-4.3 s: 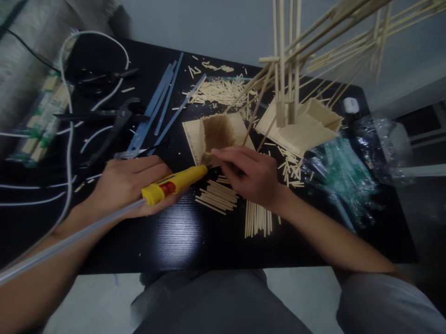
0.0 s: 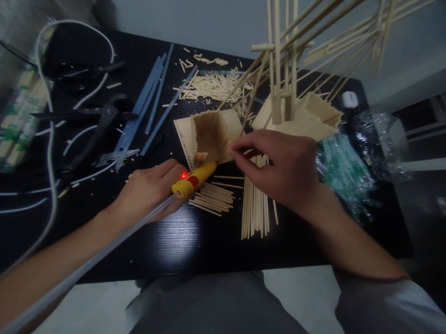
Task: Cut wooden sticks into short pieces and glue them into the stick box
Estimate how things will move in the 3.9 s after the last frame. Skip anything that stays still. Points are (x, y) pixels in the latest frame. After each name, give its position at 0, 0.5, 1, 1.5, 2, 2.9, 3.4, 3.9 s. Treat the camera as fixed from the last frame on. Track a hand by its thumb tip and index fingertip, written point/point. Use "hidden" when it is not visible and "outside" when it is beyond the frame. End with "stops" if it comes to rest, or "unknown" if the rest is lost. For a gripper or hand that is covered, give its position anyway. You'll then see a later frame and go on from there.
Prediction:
yellow hot glue gun: (194, 180) (183, 182) (183, 182) (183, 181) (184, 181) (200, 178) (200, 179) hidden
right hand: (241, 149)/(232, 155) (236, 147)/(227, 154) (231, 149)/(225, 155) (231, 150)/(226, 154) (233, 146)/(227, 152) (235, 147)/(225, 152) (240, 149)/(229, 154) (239, 149)/(231, 155)

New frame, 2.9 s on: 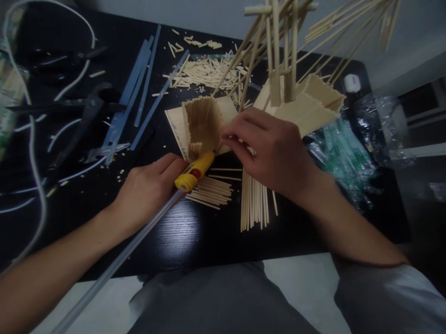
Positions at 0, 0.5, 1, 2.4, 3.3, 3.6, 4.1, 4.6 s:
yellow hot glue gun: (196, 172) (196, 172) hidden (187, 176) (196, 174) (195, 174) (188, 177) (191, 174)
right hand: (231, 136)/(220, 142) (237, 138)/(225, 144) (235, 138)/(227, 146) (238, 136)/(224, 142) (241, 141)/(219, 140) (242, 140)/(220, 138) (239, 139)/(226, 142) (238, 139)/(225, 143)

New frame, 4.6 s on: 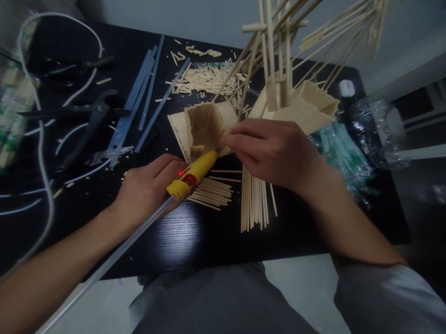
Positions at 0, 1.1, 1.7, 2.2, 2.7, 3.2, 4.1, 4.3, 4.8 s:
short wooden stick: (225, 178) (225, 178) (225, 178) (225, 178) (219, 172) (223, 146) (218, 152) stops
right hand: (237, 142)/(225, 146) (236, 142)/(223, 144) (235, 142)/(226, 146) (230, 173)/(225, 177) (234, 175)/(222, 171) (237, 142)/(218, 126) (230, 141)/(215, 143) stops

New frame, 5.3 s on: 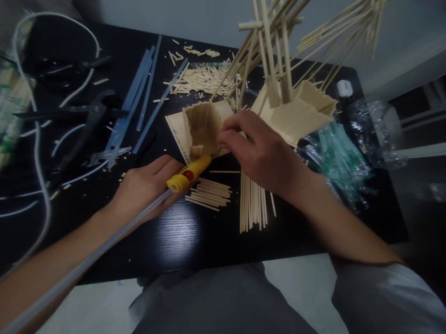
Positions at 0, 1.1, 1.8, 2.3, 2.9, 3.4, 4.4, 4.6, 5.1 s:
right hand: (230, 138)/(215, 145) (229, 141)/(212, 145) (234, 142)/(217, 143) (235, 145)/(218, 148) (234, 146)/(217, 148) (232, 147)/(217, 148) (242, 144)/(213, 145) stops

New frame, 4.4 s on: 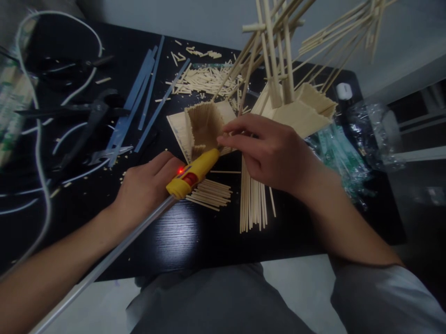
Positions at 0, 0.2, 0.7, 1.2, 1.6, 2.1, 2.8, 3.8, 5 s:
right hand: (243, 145)/(214, 145) (242, 145)/(213, 144) (240, 143)/(216, 146) (231, 147)/(218, 147) (230, 142)/(217, 144) (231, 142)/(217, 143) (233, 144)/(219, 145) (237, 140)/(218, 141) (231, 141)/(218, 143)

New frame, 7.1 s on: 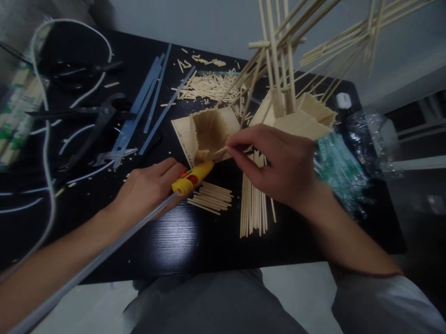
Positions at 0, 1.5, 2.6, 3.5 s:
right hand: (239, 147)/(226, 149) (226, 148)/(219, 155) (232, 148)/(220, 154) (235, 147)/(220, 153)

